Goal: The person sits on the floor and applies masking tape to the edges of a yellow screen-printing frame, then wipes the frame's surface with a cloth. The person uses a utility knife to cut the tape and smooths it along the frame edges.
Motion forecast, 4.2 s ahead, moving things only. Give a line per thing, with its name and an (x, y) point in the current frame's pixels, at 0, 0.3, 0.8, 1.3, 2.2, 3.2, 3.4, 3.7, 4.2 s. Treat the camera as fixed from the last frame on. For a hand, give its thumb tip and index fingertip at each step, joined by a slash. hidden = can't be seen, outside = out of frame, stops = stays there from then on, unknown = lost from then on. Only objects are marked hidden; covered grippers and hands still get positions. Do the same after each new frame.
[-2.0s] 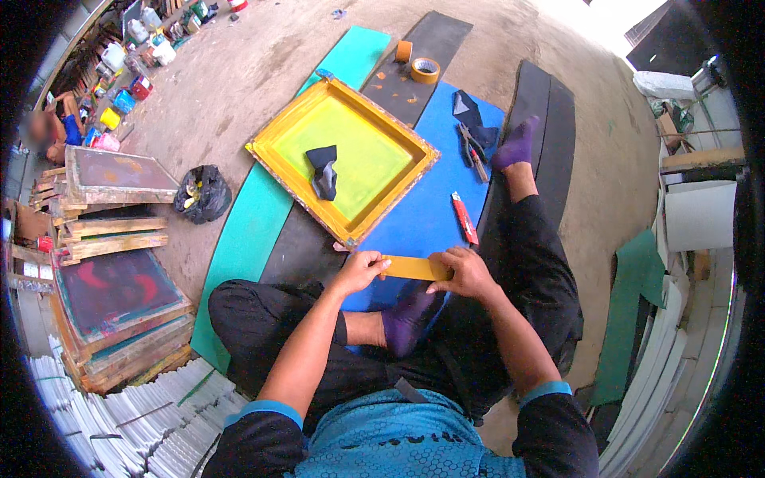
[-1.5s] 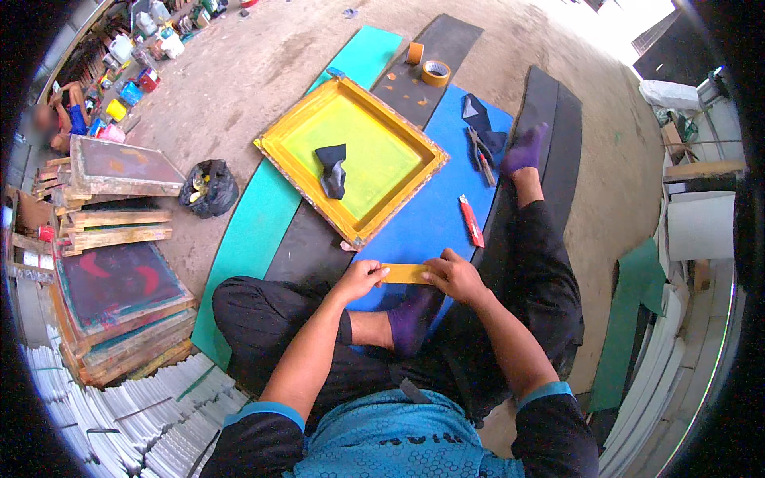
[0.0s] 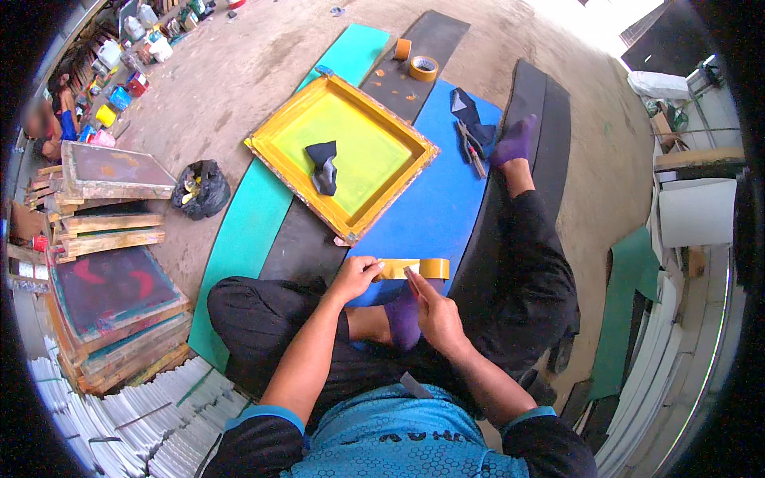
red utility knife: (414, 284) (409, 279) (405, 278) (430, 245) (446, 222) stops
short piece of yellow tape: hidden hidden hidden (367, 254) (363, 255) (352, 227) stops
left hand: (382, 263)/(377, 274) (383, 261)/(376, 272) (382, 262)/(375, 271) (362, 252)/(357, 261) (358, 260)/(353, 253) (346, 228)/(342, 237) stops
right hand: (422, 296)/(419, 266) (415, 292)/(409, 264) (412, 286)/(405, 269) (435, 259)/(441, 252) (369, 255)/(369, 249) (361, 224)/(366, 218) stops

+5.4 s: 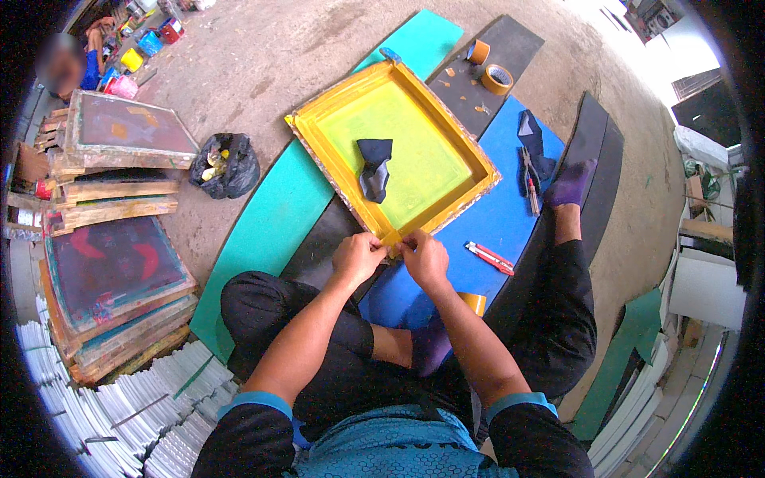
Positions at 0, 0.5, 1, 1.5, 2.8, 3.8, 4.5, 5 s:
red utility knife: (490, 258) (490, 258) (490, 258) (490, 258) (405, 253) (402, 252) (481, 235) (503, 254)
left hand: (387, 248)/(377, 247) (388, 249)/(376, 249) (391, 248)/(372, 249) (383, 236)/(368, 245) (394, 241)/(375, 241) (393, 240)/(377, 242) (399, 261)/(392, 232) (390, 261)/(383, 231)
right hand: (401, 245)/(409, 241) (405, 247)/(420, 232) (400, 244)/(428, 238) (405, 237)/(428, 233) (408, 261)/(405, 244) (408, 265)/(403, 237) (481, 244)/(482, 224) (500, 263)/(505, 245)

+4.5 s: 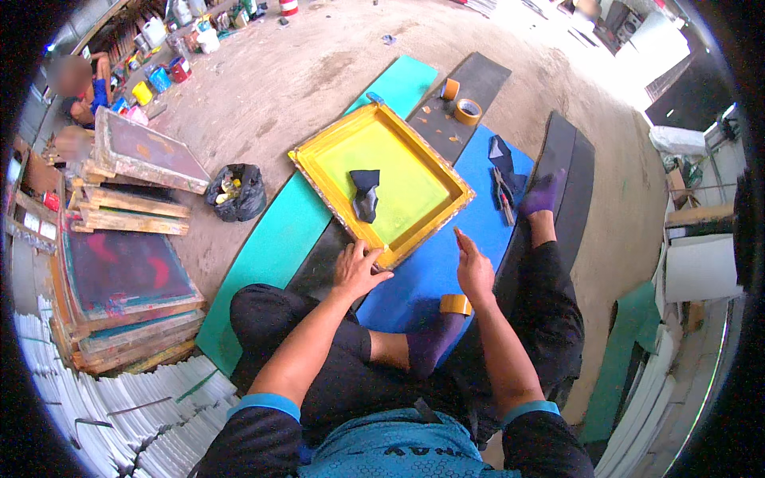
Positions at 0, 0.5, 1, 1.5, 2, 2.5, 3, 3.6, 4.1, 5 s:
red utility knife: (461, 244) (485, 260) (485, 260) (485, 260) (486, 259) (488, 262) (485, 256) stops
left hand: (391, 274)/(383, 248) (383, 276)/(376, 249) (389, 270)/(380, 250) (388, 269)/(380, 252) (390, 267)/(381, 252) (391, 272)/(379, 252) (389, 272)/(377, 248) (382, 286)/(380, 260) (376, 276)/(374, 247) (411, 265)/(406, 239)
right hand: (463, 253)/(462, 236) (482, 269)/(485, 253) (481, 266)/(484, 250) (481, 265)/(484, 250) (483, 267)/(488, 255) (485, 271)/(490, 264) (481, 267)/(487, 260) (485, 265)/(496, 256) (487, 267)/(497, 257) (445, 227)/(464, 211)

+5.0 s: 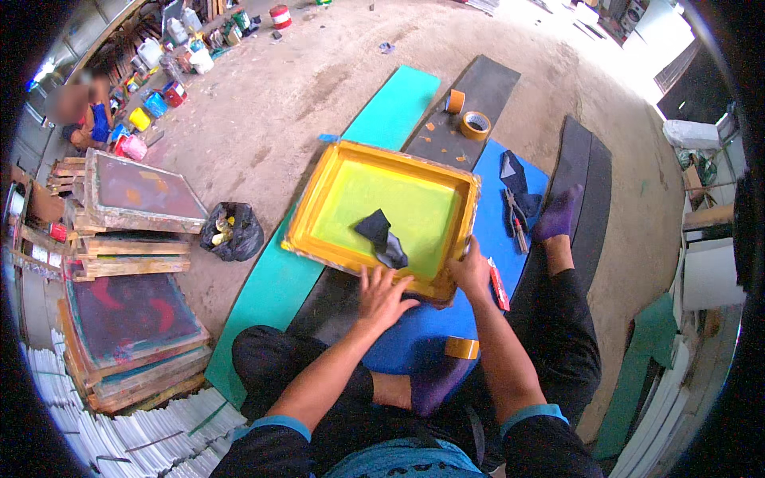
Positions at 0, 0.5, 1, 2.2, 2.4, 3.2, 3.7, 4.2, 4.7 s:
yellow screen-printing frame: (382, 219) (378, 219) (388, 218) (407, 226) stops
roll of yellow-brown tape: (461, 348) (461, 348) (461, 348) (447, 316) (450, 313) stops
left hand: (416, 303)/(410, 276) (352, 282)/(351, 262) (359, 291)/(351, 271) (415, 295)/(433, 284) (416, 298)/(430, 281) (430, 301)/(425, 287) stops
right hand: (452, 259)/(472, 240) (457, 265)/(467, 262) (464, 260)/(481, 242) (455, 333)/(456, 301) (452, 330)/(454, 295) (453, 327)/(469, 313) (457, 325)/(466, 313) stops

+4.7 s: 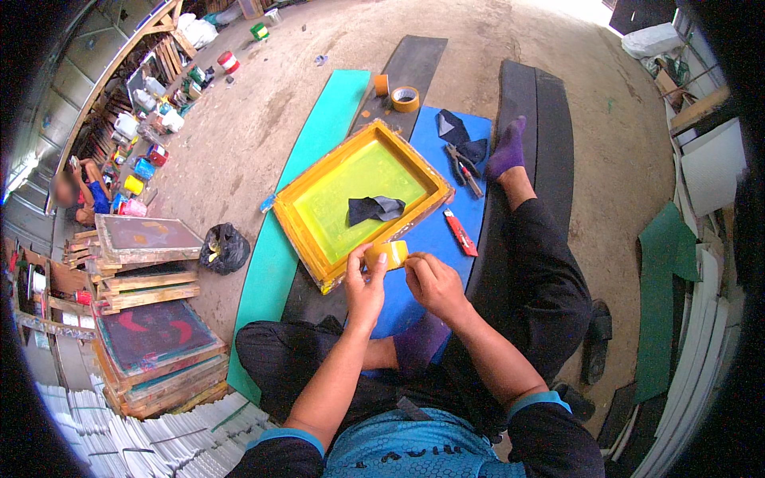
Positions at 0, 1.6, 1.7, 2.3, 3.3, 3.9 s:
roll of yellow-brown tape: (386, 256) (388, 266) (389, 263) (399, 261) (420, 269) (434, 293)
left hand: (382, 256)/(372, 246) (377, 263)/(373, 260) (373, 263)/(373, 260) (394, 252)/(393, 266) (388, 272)/(385, 279) (394, 295)/(391, 304)
right hand: (410, 269)/(411, 262) (432, 248)/(431, 253) (436, 246)/(434, 252) (412, 256)/(418, 254) (415, 287)/(419, 262) (424, 313)/(426, 282)

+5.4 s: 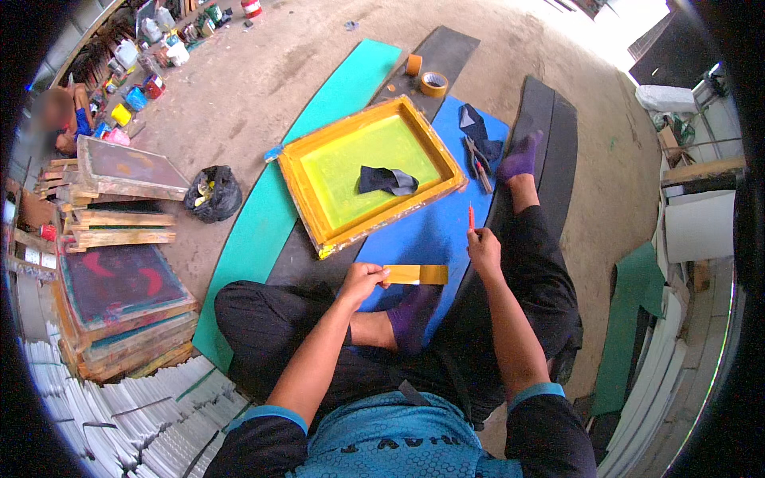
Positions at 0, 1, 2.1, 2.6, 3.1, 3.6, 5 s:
red utility knife: (471, 221) (410, 286) (356, 266) (351, 246) (345, 220) (338, 216) (335, 224)
short piece of yellow tape: hidden hidden (344, 283) (337, 263) (332, 242) (326, 237) (330, 245)
left hand: (388, 270)/(388, 279) (388, 272)/(386, 274) (340, 285)/(341, 276) (332, 270)/(331, 260) (325, 243)/(324, 246) (318, 234)/(320, 237) (325, 244)/(323, 247)
right hand: (468, 231)/(472, 230) (414, 306)/(413, 273) (347, 279)/(359, 275) (345, 259)/(351, 256) (337, 239)/(345, 243) (330, 234)/(337, 236) (336, 236)/(347, 236)

